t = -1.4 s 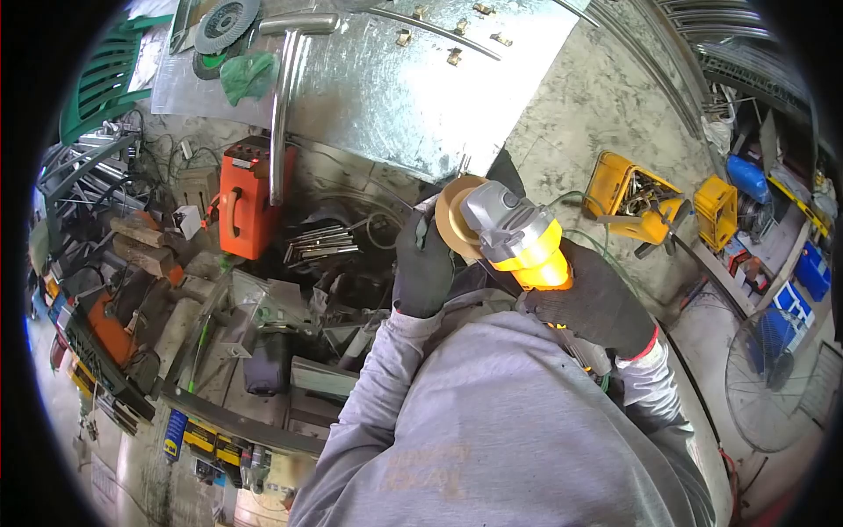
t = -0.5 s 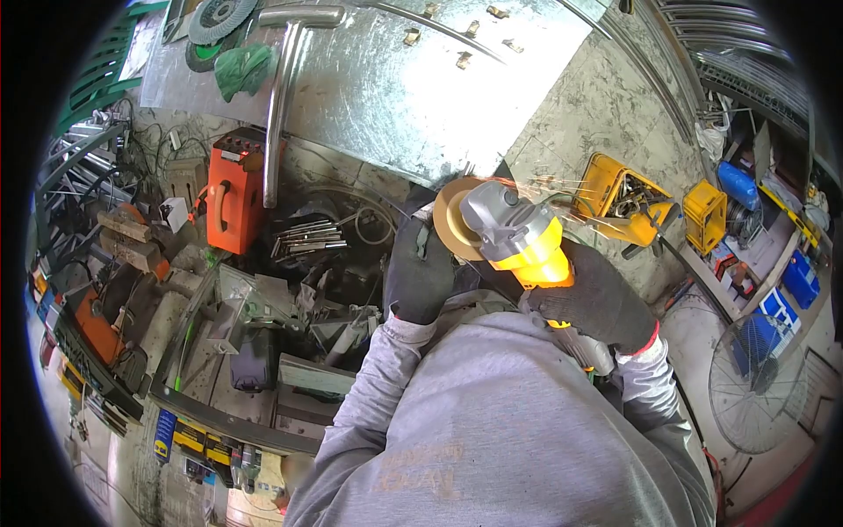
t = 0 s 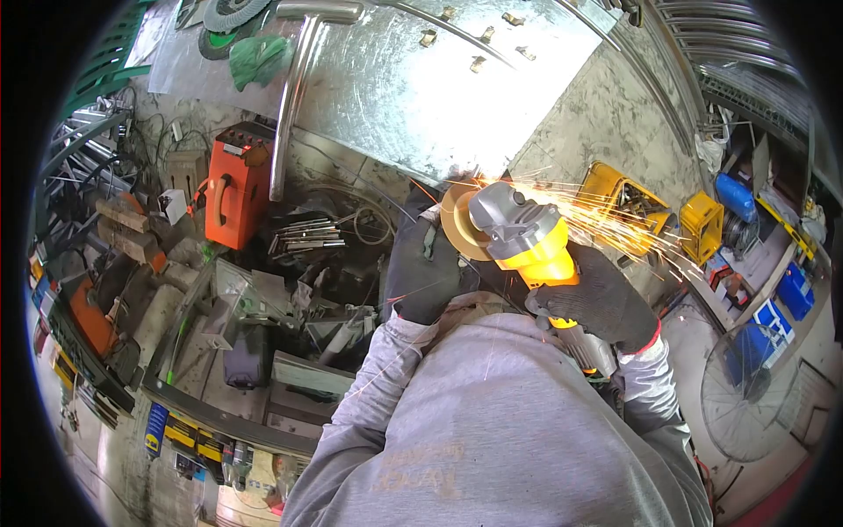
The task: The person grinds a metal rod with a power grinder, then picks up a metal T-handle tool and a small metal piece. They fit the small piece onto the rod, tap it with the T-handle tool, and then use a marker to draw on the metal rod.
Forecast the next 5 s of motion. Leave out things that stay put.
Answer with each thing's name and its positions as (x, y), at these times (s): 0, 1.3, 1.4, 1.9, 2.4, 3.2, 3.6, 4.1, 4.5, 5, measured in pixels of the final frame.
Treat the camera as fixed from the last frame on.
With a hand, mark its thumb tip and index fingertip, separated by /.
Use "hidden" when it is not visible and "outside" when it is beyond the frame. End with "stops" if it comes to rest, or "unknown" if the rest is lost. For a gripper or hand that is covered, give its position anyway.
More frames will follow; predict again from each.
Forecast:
yellow angle grinder: (543, 261) (557, 236) (552, 232) (538, 221) (540, 228) (539, 226) (538, 227) (544, 231) (538, 225) (545, 229)
short thin metal rod: (431, 213) (475, 156) (480, 156) (474, 150) (481, 152) (489, 164) (494, 166) (489, 159) stops
left hand: (445, 225)/(453, 211) (436, 114)/(430, 101) (435, 109)/(436, 96) (437, 98)/(428, 92) (443, 93)/(438, 87) (451, 101)/(450, 93) (462, 101)/(455, 91) (452, 95)/(450, 90) unknown
right hand: (528, 304)/(525, 268) (540, 264)/(554, 230) (536, 259)/(549, 224) (522, 251)/(538, 213) (522, 259)/(532, 224) (522, 258)/(532, 222) (522, 258)/(532, 222) (527, 261)/(535, 225) (521, 259)/(531, 221) (528, 260)/(537, 224)

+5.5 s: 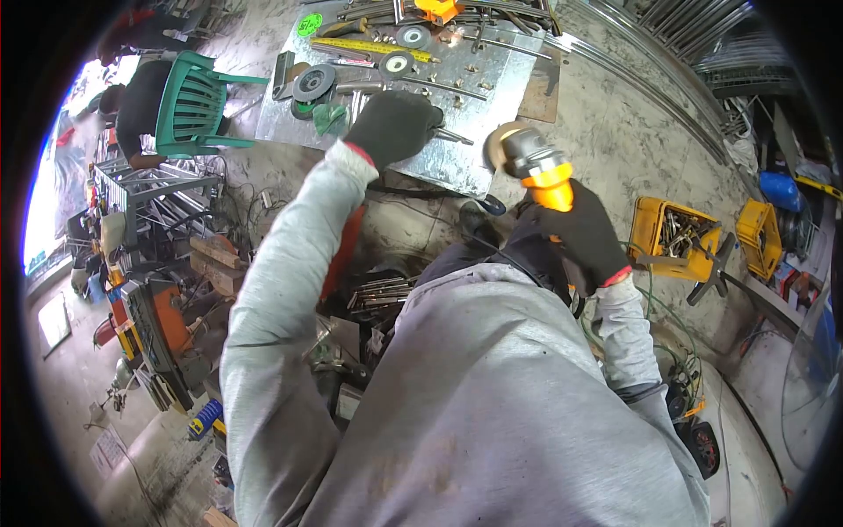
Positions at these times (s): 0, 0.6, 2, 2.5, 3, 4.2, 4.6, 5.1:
yellow angle grinder: (552, 191) (579, 155) (326, 187) (257, 102) (288, 72) stops
short thin metal rod: (444, 133) (439, 131) (501, 103) (589, 153) (534, 154) (492, 138) (496, 157) (479, 189)
steel T-handle tool: (357, 103) (357, 103) (357, 103) (357, 103) (357, 103) (351, 136) (334, 175) (378, 219)
left hand: (427, 126)/(427, 127) (535, 233)/(529, 209) (352, 225)/(336, 215) (278, 127)/(258, 130) (301, 91)/(278, 93) (358, 153)/(342, 140) (343, 184)/(355, 171) (374, 227)/(380, 202)
right hand: (540, 215)/(544, 190) (571, 161)/(559, 149) (505, 88)/(502, 86) (623, 164)/(613, 160) (575, 163)/(560, 157) (494, 160)/(483, 150) (493, 165)/(482, 157) (474, 180)/(465, 166)

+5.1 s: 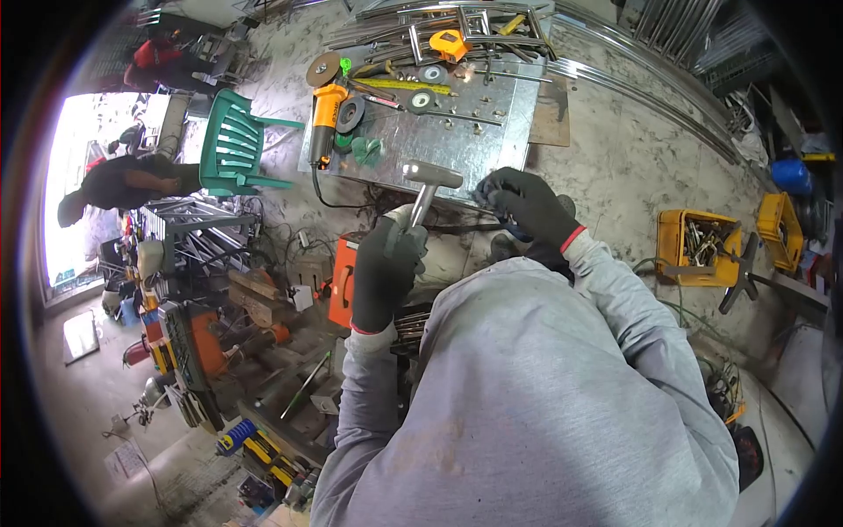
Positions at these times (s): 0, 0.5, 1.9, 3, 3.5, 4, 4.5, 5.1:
short thin metal rod: (502, 200) (511, 174) (479, 186) hidden hidden hidden hidden hidden
steel T-handle tool: (416, 217) (425, 213) (384, 222) (427, 207) (435, 207) (464, 219) (445, 226) (447, 233)
left hand: (413, 230)/(417, 210) (426, 232)/(432, 224) (270, 277)/(305, 213) (366, 239)/(363, 229) (368, 239)/(354, 209) (412, 259)/(411, 221) (411, 275)/(417, 249) (425, 282)/(434, 260)
right hand: (497, 193)/(488, 182) (510, 168)/(491, 166) (478, 197)/(469, 184) (489, 201)/(480, 189) (486, 198)/(479, 186) (485, 191)/(477, 177) stops

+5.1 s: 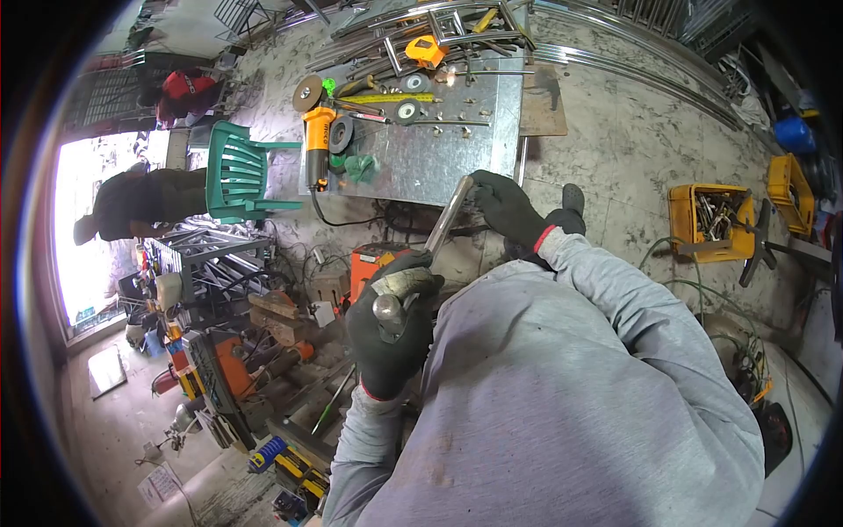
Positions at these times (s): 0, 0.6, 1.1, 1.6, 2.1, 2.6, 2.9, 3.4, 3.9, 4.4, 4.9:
short thin metal rod: hidden hidden (485, 188) (491, 177) (487, 174) (486, 173) (491, 172) (478, 194) (463, 203) (471, 201) (475, 200)
steel T-handle tool: (428, 250) (439, 248) (287, 262) (337, 267) (367, 271) (368, 254) (365, 277) (381, 280) (378, 299) (417, 211) (432, 195)
left hand: (419, 297)/(425, 275) (431, 294)/(440, 284) (263, 360)/(240, 314) (315, 354)/(303, 293) (348, 313)/(327, 300) (354, 301)/(334, 287) (314, 300)/(319, 276) (315, 308)/(325, 298) (355, 280)/(363, 271) (421, 219)/(419, 213) (439, 202)/(432, 201)
right hand: (475, 190)/(467, 184) (476, 188)/(466, 180) (483, 184)/(472, 185) (484, 176)/(473, 176) (479, 177)/(473, 177) (479, 174)/(471, 174) (482, 171)/(473, 171) (476, 199)/(466, 187) (469, 209)/(458, 195) (479, 208)/(470, 196) (480, 206)/(471, 198)

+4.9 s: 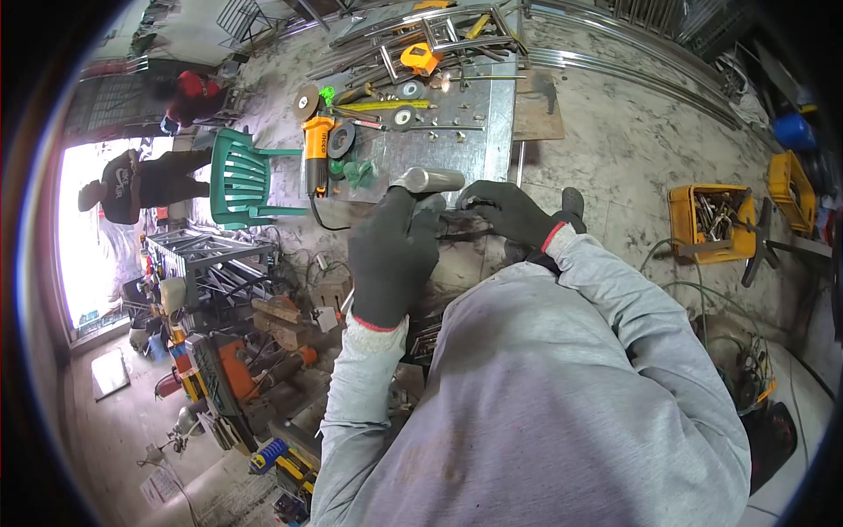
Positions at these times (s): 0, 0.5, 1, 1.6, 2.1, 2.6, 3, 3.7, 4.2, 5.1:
steel T-handle tool: (421, 198) (414, 189) (347, 267) (372, 276) (385, 260) (406, 256) (392, 261) (397, 267) (396, 265) (405, 261)
left hand: (429, 204)/(423, 203) (425, 199)/(412, 202) (343, 257)/(345, 257) (345, 302)/(338, 295) (361, 294)/(358, 300) (381, 301)/(384, 273) (342, 291)/(353, 275) (354, 300)/(354, 286) (356, 296)/(355, 283) (361, 295)/(358, 281)

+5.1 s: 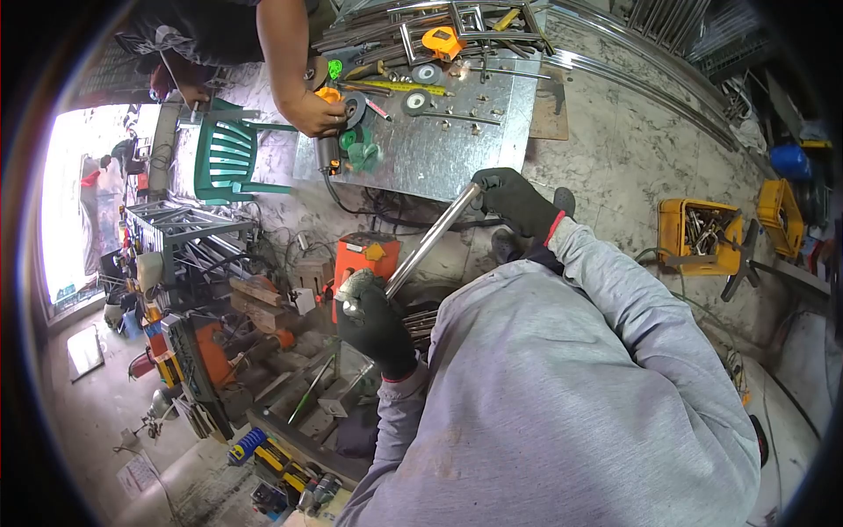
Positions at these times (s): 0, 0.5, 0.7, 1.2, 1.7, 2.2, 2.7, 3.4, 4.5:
short thin metal rod: hidden hidden hidden (478, 178) (481, 174) (473, 188) (472, 167) (479, 183) (494, 184)
steel T-handle tool: (415, 256) (422, 259) (423, 260) (369, 269) (373, 263) (376, 266) (374, 262) (384, 237) (400, 225)
left hand: (366, 289)/(363, 274) (383, 295)/(376, 284) (378, 297)/(376, 285) (344, 308)/(347, 303) (335, 300)/(344, 290) (352, 293)/(353, 287) (354, 301)/(342, 291) (320, 257)/(330, 241) (337, 236)/(346, 222)
right hand: (475, 202)/(466, 196) (477, 200)/(469, 198) (477, 200)/(470, 199) (475, 198)/(458, 182) (480, 187)/(473, 170) (473, 195)/(458, 176) (473, 180)/(455, 170) (478, 195)/(459, 188) (479, 202)/(467, 198)

